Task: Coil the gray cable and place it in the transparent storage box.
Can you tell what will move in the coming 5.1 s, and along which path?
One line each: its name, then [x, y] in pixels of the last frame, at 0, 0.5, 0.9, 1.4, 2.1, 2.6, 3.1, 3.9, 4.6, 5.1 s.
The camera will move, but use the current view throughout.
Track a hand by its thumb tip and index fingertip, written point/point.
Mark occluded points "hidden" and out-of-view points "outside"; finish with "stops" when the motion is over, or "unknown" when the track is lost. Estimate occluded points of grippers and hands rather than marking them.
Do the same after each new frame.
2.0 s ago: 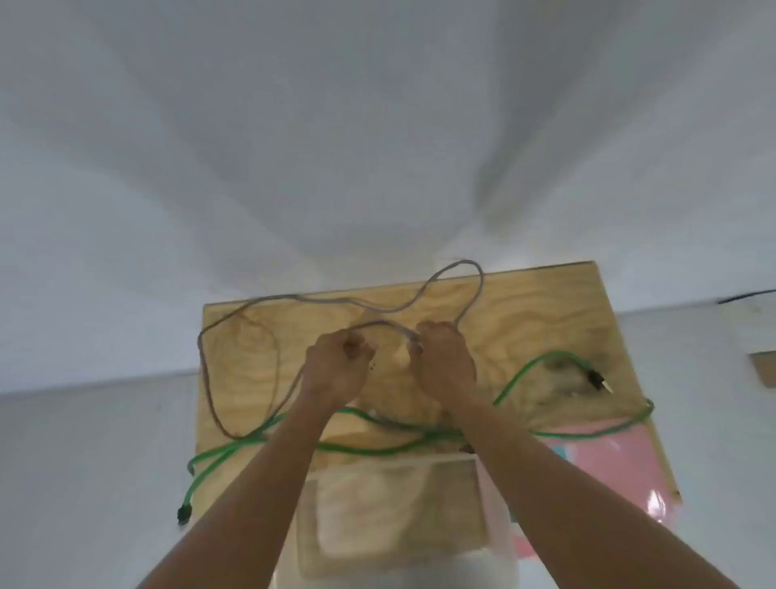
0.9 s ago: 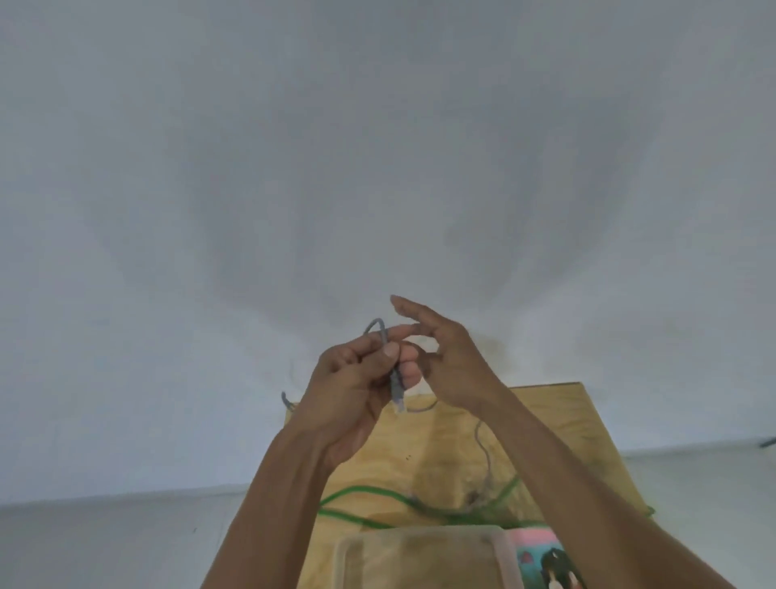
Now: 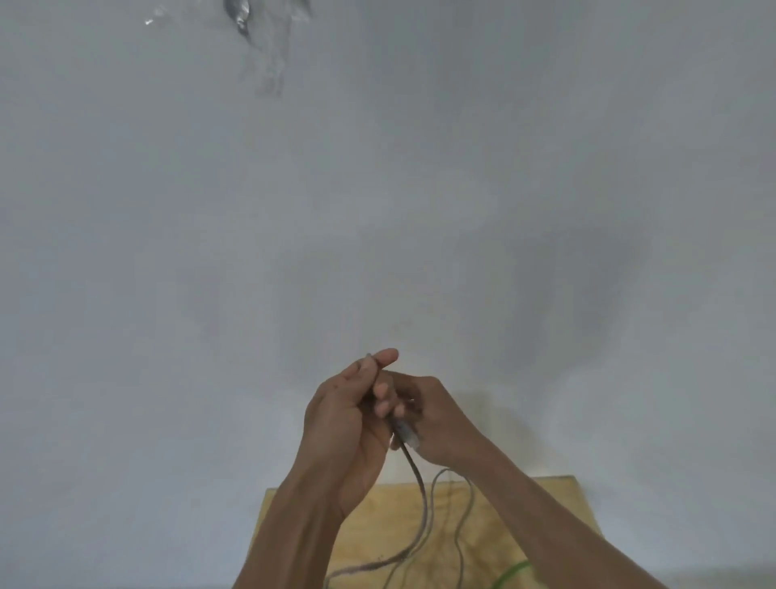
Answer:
gray cable: [410, 455] [355, 383] [365, 387] [374, 346] [370, 308] [368, 330] [402, 315] [380, 322] [371, 284] [373, 321]
left hand: [371, 363]/[399, 358] [348, 332]/[361, 318] [355, 336]/[372, 348] [362, 322]/[403, 357] [366, 271]/[385, 273] [361, 288]/[391, 317] [396, 268]/[424, 286] [378, 283]/[401, 318] [375, 257]/[400, 261] [374, 282]/[400, 318]
right hand: [381, 411]/[366, 419] [357, 411]/[352, 441] [371, 396]/[378, 413] [391, 267]/[386, 294] [370, 371]/[349, 368] [385, 305]/[407, 320] [392, 317]/[398, 348] [391, 289]/[402, 293] [377, 363]/[355, 357] [399, 283]/[389, 273]

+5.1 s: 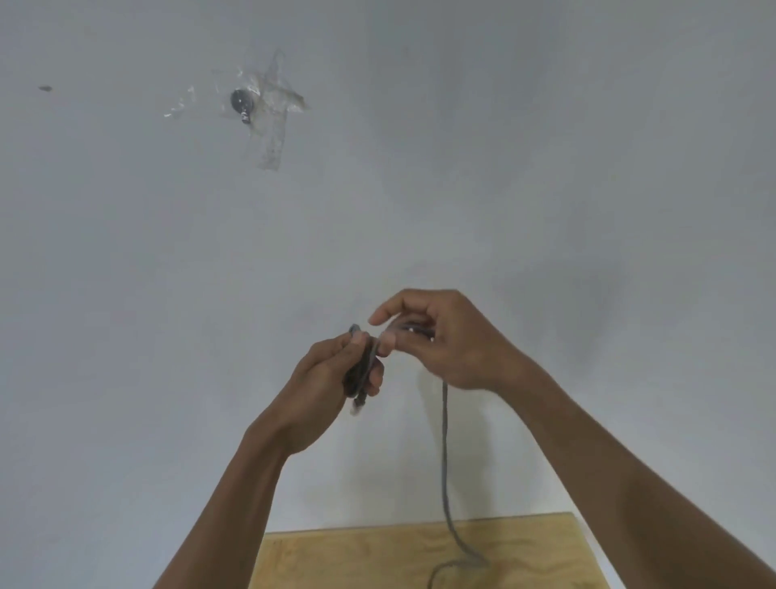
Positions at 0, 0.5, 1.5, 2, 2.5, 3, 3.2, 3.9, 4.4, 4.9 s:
gray cable: [360, 368] [383, 352] [349, 329] [375, 358] [394, 362] [397, 367] [378, 362] [365, 398] [366, 352] [354, 336]
left hand: [361, 332]/[386, 364] [368, 310]/[417, 337] [310, 282]/[379, 298] [355, 306]/[414, 348] [362, 302]/[428, 349] [357, 313]/[434, 350] [334, 309]/[411, 334] [333, 350]/[401, 399] [317, 302]/[400, 336] [329, 294]/[383, 321]
right hand: [384, 333]/[374, 324] [382, 351]/[383, 362] [369, 426]/[398, 442] [382, 344]/[388, 348] [388, 318]/[393, 305] [397, 345]/[391, 362] [378, 384]/[375, 411] [353, 347]/[362, 340] [370, 389]/[370, 414] [385, 406]/[377, 416]

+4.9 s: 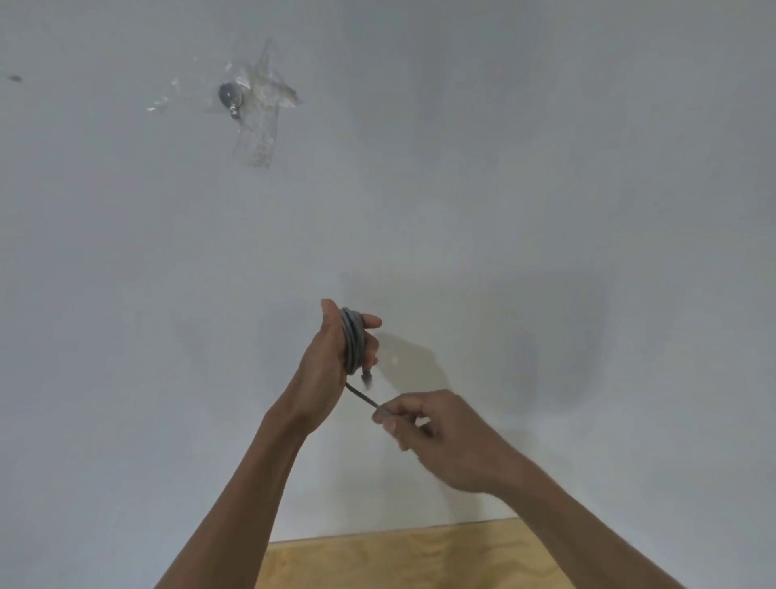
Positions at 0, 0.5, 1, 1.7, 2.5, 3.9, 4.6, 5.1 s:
gray cable: [352, 341] [393, 390] [388, 375] [384, 373] [362, 369] [349, 391] [343, 387] [337, 390]
left hand: [325, 298]/[380, 325] [351, 326]/[432, 395] [335, 312]/[375, 386] [328, 317]/[350, 382] [321, 305]/[349, 358] [301, 326]/[348, 371] [288, 331]/[332, 369] [284, 341]/[320, 381]
right hand: [384, 414]/[376, 424] [376, 346]/[395, 344] [365, 334]/[388, 344] [377, 349]/[371, 358] [364, 382]/[363, 347] [352, 391]/[352, 355] [342, 365]/[344, 357] [323, 373]/[338, 361]

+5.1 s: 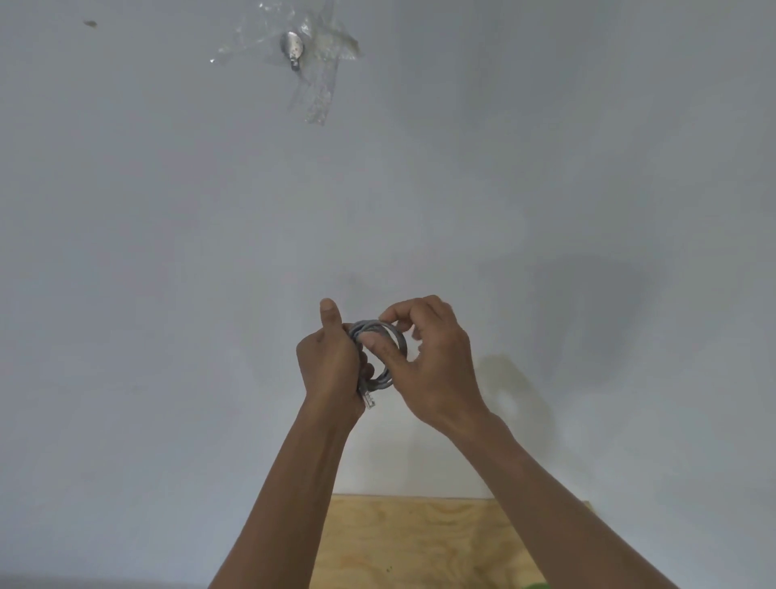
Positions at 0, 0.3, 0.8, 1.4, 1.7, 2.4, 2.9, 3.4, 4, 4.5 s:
gray cable: [377, 352] [380, 355] [376, 349] [367, 356] [367, 354] [350, 337] [349, 342] [360, 350] [346, 352] [339, 361]
left hand: [328, 301]/[360, 342] [332, 305]/[363, 340] [335, 303]/[368, 336] [315, 317]/[351, 339] [317, 312]/[353, 334] [296, 309]/[323, 330] [289, 312]/[318, 347] [308, 320]/[341, 344] [291, 329]/[323, 355] [277, 330]/[313, 356]
right hand: [365, 333]/[380, 324] [374, 324]/[395, 327] [382, 327]/[400, 349] [380, 331]/[400, 354] [364, 340]/[370, 342] [361, 382]/[364, 363] [362, 364]/[356, 364] [357, 352]/[386, 314] [346, 382]/[353, 362] [354, 394]/[366, 384]

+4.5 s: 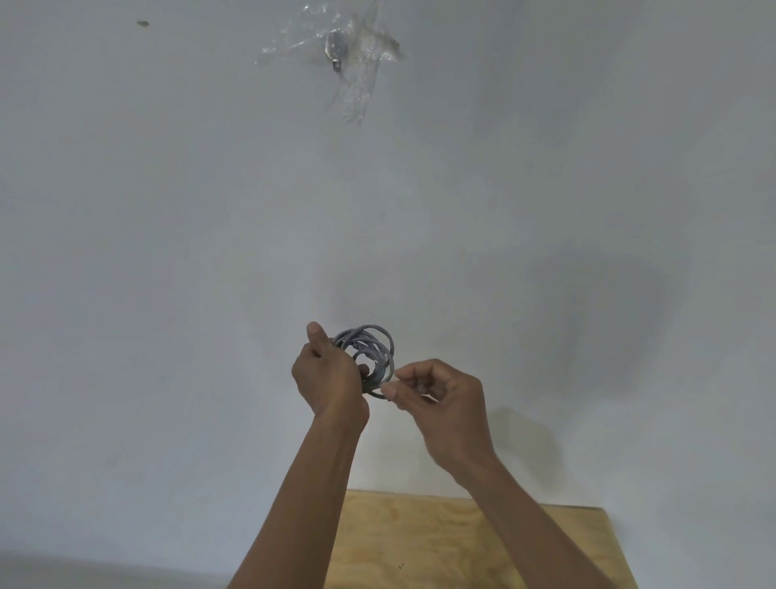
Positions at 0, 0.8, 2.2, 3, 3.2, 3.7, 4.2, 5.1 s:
gray cable: [367, 356] [378, 357] [367, 387] [383, 463] [406, 496] [411, 570] [338, 573] outside
left hand: [307, 324]/[341, 351] [325, 324]/[354, 360] [320, 366]/[348, 382] [331, 442]/[361, 459] [352, 470]/[381, 492] [389, 551]/[398, 554] [317, 553]/[319, 555] outside
right hand: [383, 389]/[395, 379] [376, 368]/[392, 353] [361, 394]/[373, 369] [380, 472]/[403, 442] [408, 503]/[427, 470] [410, 563]/[429, 525] [340, 576]/[357, 536] outside

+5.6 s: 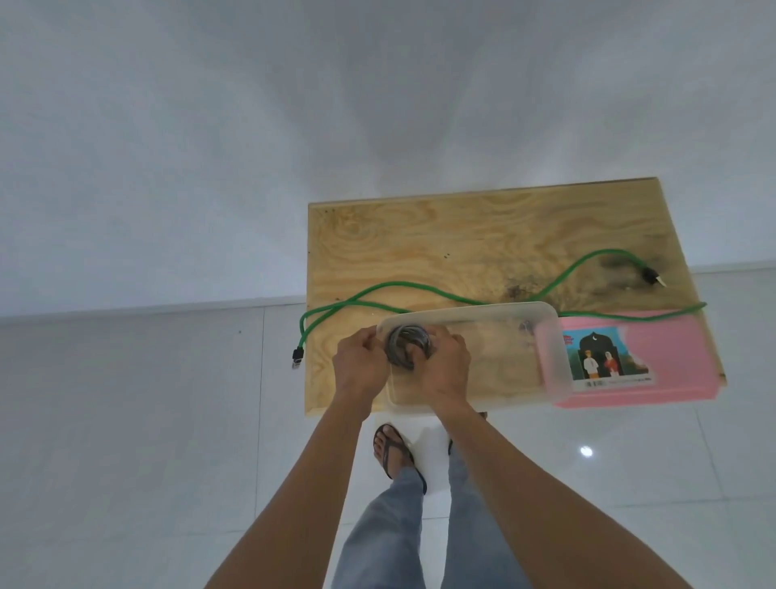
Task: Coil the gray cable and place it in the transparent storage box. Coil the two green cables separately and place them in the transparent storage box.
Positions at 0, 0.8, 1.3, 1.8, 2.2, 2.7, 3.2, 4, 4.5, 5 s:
green cable: [455, 296] [455, 296] [455, 296] [455, 296] [540, 293] [563, 177] [423, 213] outside outside [570, 18]
left hand: [373, 336]/[385, 328] [368, 303]/[362, 291] [521, 247]/[515, 253] [665, 250]/[646, 253] [652, 260]/[648, 270] [679, 137]/[678, 154] outside unknown
right hand: [414, 348]/[422, 332] [450, 304]/[464, 287] [603, 261]/[600, 251] [708, 270]/[695, 261] [654, 272]/[653, 273] [667, 175]/[677, 161] [534, 77]/outside unknown

